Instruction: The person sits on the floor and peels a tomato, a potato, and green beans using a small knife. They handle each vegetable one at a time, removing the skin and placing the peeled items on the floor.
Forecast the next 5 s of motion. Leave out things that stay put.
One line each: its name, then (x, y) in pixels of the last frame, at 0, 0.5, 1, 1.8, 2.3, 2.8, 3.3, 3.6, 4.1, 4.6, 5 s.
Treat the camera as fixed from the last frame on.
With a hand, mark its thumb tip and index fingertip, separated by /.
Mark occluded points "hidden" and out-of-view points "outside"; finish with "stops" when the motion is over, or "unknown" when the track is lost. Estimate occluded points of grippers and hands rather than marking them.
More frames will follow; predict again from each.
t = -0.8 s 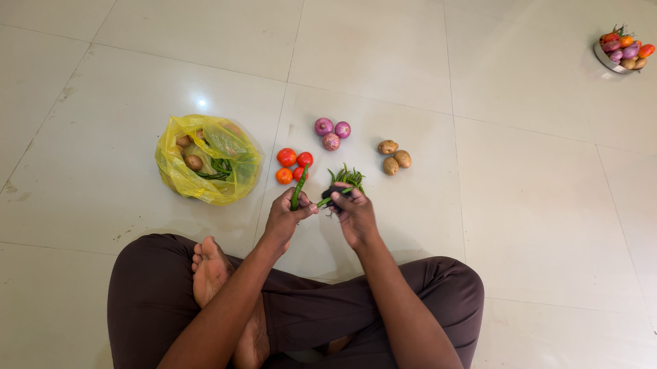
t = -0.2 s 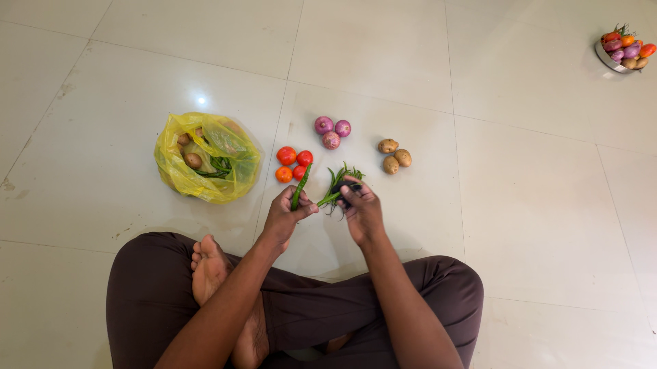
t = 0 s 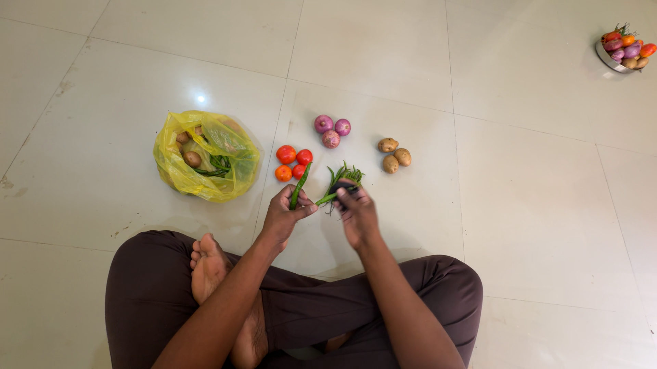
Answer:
green chili pepper: (299, 187) (298, 186) (300, 187) (303, 189) (306, 191) (303, 189) (311, 197) (311, 182) (324, 180) (303, 173) (318, 177)
green chili pepper: (331, 197) (330, 198) (337, 194) (330, 200) (333, 196) (330, 198) (326, 198) (323, 185) (332, 189) hidden hidden
small black cloth: (345, 191) (347, 190) (330, 201) (344, 192) (329, 199) (324, 205) (358, 183) (405, 170) (397, 174) (342, 190) (320, 194)
left hand: (316, 208)/(304, 199) (317, 213)/(304, 201) (318, 213)/(305, 202) (314, 207)/(310, 200) (318, 214)/(313, 210) (316, 214)/(303, 202) (316, 215)/(312, 209) (319, 199)/(314, 198) (327, 190)/(325, 196) (309, 201)/(308, 191) (321, 202)/(311, 197)
right hand: (341, 191)/(342, 181) (343, 190)/(343, 183) (326, 199)/(326, 191) (341, 193)/(340, 184) (324, 200)/(324, 191) (316, 208)/(318, 200) (352, 184)/(351, 176) (400, 169)/(402, 163) (398, 169)/(397, 160) (349, 188)/(344, 179) (335, 192)/(322, 185)

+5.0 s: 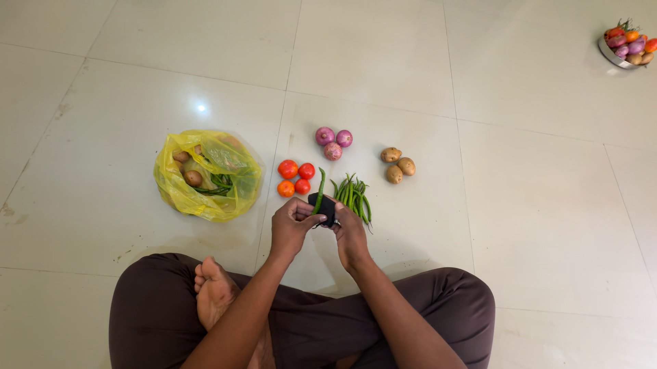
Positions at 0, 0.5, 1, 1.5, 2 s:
green chili pepper: (320, 191) (330, 192) (341, 198) (341, 202) (336, 194)
right hand: (338, 205)/(325, 198) (328, 212)/(328, 199) (325, 215)/(325, 203) (326, 216)/(326, 202) (351, 203)/(374, 172)

